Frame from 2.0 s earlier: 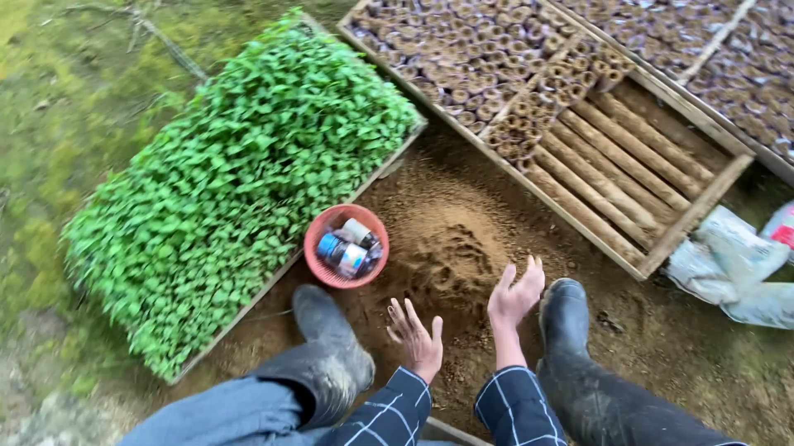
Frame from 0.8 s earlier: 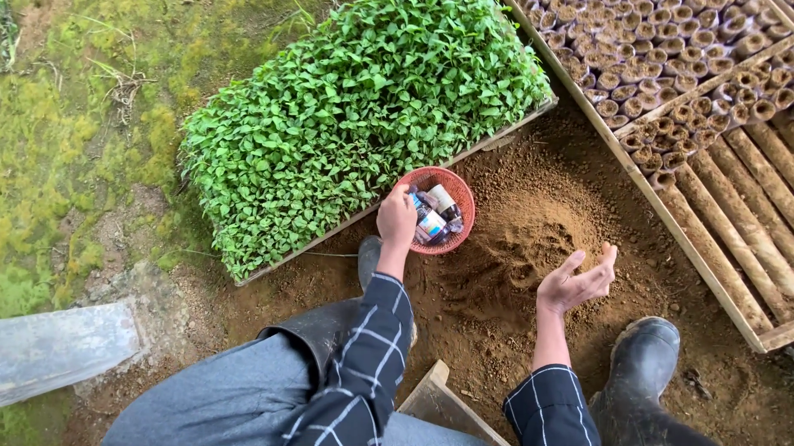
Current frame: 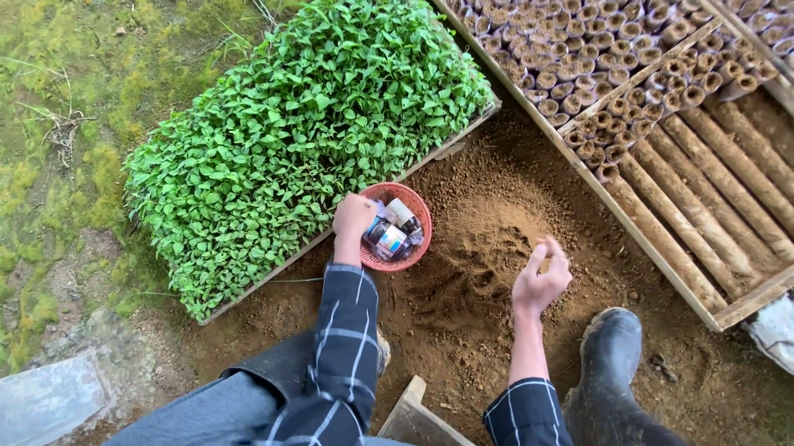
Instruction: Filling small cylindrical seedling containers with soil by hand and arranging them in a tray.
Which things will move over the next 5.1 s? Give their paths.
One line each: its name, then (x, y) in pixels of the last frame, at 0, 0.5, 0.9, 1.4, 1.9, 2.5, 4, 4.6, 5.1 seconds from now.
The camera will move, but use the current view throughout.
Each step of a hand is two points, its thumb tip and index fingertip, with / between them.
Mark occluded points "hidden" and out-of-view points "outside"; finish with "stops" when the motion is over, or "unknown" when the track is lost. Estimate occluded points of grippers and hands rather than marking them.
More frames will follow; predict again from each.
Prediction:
small clear plastic seedling bag: (376, 208) (495, 247) (513, 253) (523, 248) (510, 240) (504, 250) (503, 241) (494, 251) (488, 258)
left hand: (371, 208)/(371, 213) (492, 253)/(491, 254) (505, 264)/(501, 261) (512, 249)/(506, 245) (511, 245)/(513, 226) (496, 243)/(501, 240) (491, 240)/(492, 216) (491, 231)/(500, 201) (482, 281)/(486, 271)
right hand: (544, 246)/(548, 235) (504, 252)/(503, 250) (522, 257)/(514, 260) (524, 251)/(529, 249) (501, 249)/(506, 244) (517, 243)/(517, 232) (504, 247)/(506, 238) (459, 277)/(470, 249) (495, 257)/(492, 243)

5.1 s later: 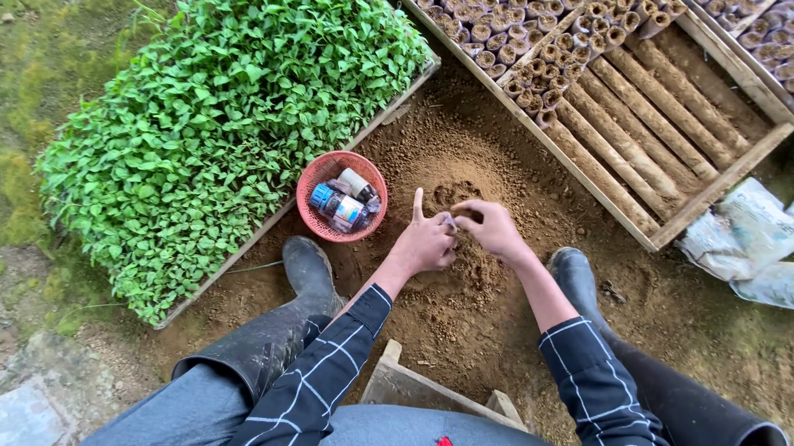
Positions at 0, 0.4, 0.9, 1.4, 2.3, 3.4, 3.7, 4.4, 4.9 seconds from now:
right hand: (456, 224)/(452, 211) (464, 252)/(468, 218) (470, 237)/(451, 214) (462, 248)/(450, 216) (439, 195)/(440, 179) (462, 225)/(442, 192) (459, 243)/(448, 216) (465, 226)/(451, 196) (462, 227)/(457, 217)

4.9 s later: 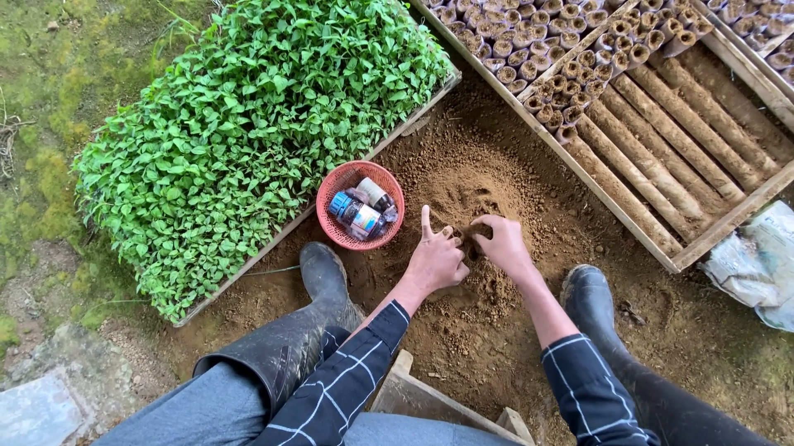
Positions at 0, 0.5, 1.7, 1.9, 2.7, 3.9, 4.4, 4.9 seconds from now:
small clear plastic seedling bag: (453, 237) (451, 237) (437, 240) (434, 236) (450, 235) stops
left hand: (455, 263)/(454, 254) (457, 264)/(455, 252) (432, 222)/(444, 229) (426, 221)/(439, 226) (445, 214)/(465, 222) (452, 206)/(462, 216) (452, 203)/(460, 217) (448, 210)/(459, 221)
right hand: (474, 240)/(470, 230) (468, 246)/(460, 241) (465, 238)/(466, 211) (467, 237)/(462, 229) (473, 238)/(455, 229) (471, 236)/(459, 236) (459, 238)/(459, 236) (447, 246)/(450, 229)

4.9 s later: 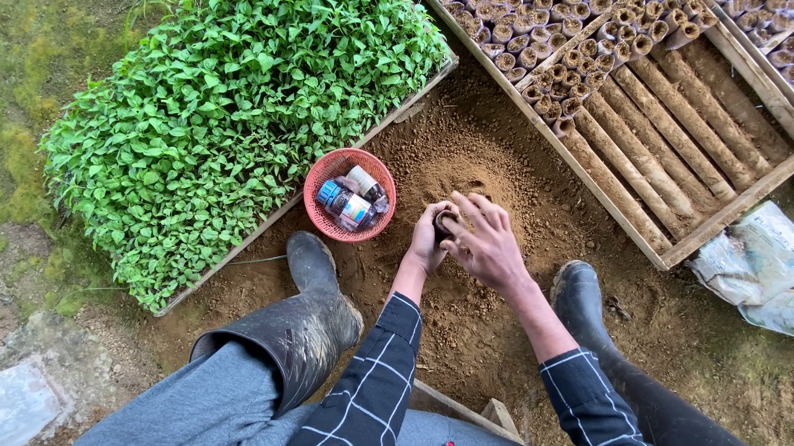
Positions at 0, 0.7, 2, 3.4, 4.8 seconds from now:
small clear plastic seedling bag: (444, 225) (420, 228) (442, 229) stops
left hand: (444, 203)/(455, 214) (414, 211)/(423, 216) (439, 213)/(448, 227) (445, 208)/(446, 222) (439, 209)/(448, 220)
right hand: (443, 241)/(447, 223) (456, 228)/(451, 221) (454, 240)/(446, 226) (466, 232)/(444, 219) (443, 234)/(449, 205)

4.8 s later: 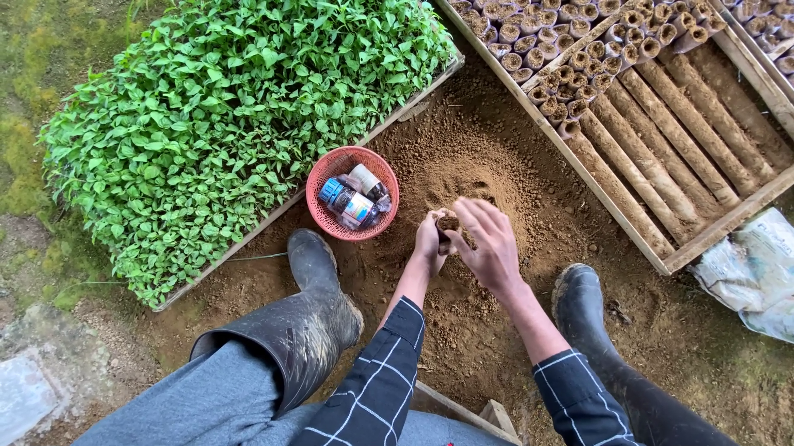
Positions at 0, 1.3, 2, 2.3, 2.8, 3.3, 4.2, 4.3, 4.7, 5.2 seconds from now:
small clear plastic seedling bag: (447, 228) (444, 227) (420, 222) (426, 224) (450, 227) stops
left hand: (441, 207)/(451, 218) (437, 208)/(448, 216) (413, 206)/(420, 211) (419, 208)/(426, 213) (443, 207)/(453, 216) (443, 207)/(456, 214) (436, 207)/(448, 215) (438, 205)/(448, 216) (439, 210)/(452, 219) (434, 201)/(469, 205)
right hand: (446, 233)/(453, 203) (438, 247)/(440, 218) (460, 235)/(452, 219) (464, 228)/(457, 222) (450, 241)/(459, 205) (452, 240)/(453, 214) (448, 243)/(456, 211) (448, 242)/(458, 209) (440, 243)/(447, 222) (448, 240)/(448, 204)

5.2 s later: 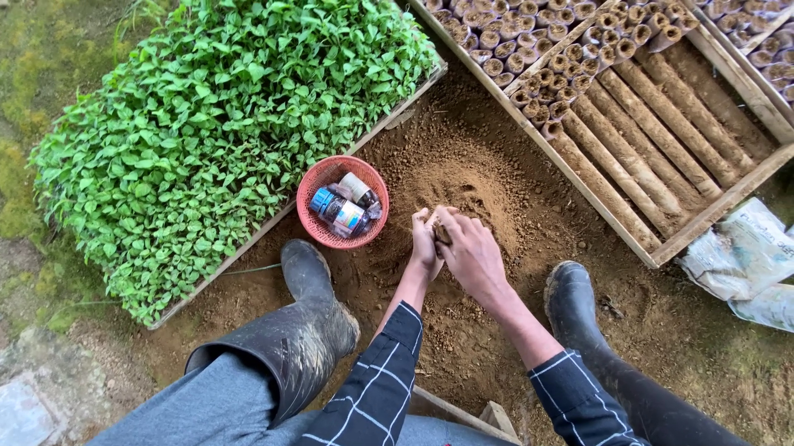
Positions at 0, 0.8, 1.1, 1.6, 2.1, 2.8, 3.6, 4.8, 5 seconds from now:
small clear plastic seedling bag: (442, 233) (648, 104) (648, 56) (649, 44) (632, 56) stops
small clear plastic seedling bag: hidden hidden hidden hidden hidden hidden hidden (401, 209) (450, 217)
left hand: (425, 206)/(459, 209) (490, 307)/(424, 289) (484, 314)/(414, 301) (492, 311)/(425, 293) (494, 305)/(427, 294) (443, 303)/(416, 279) (372, 216)/(375, 210) (392, 213)/(393, 212) (443, 222)/(448, 224)
right hand: (440, 243)/(439, 208) (645, 104)/(651, 95) (647, 52)/(660, 38) (640, 39)/(657, 28) (655, 82)/(689, 60) (465, 255)/(487, 243) (463, 249)/(482, 237) (461, 226)/(463, 219) (444, 234)/(452, 226)

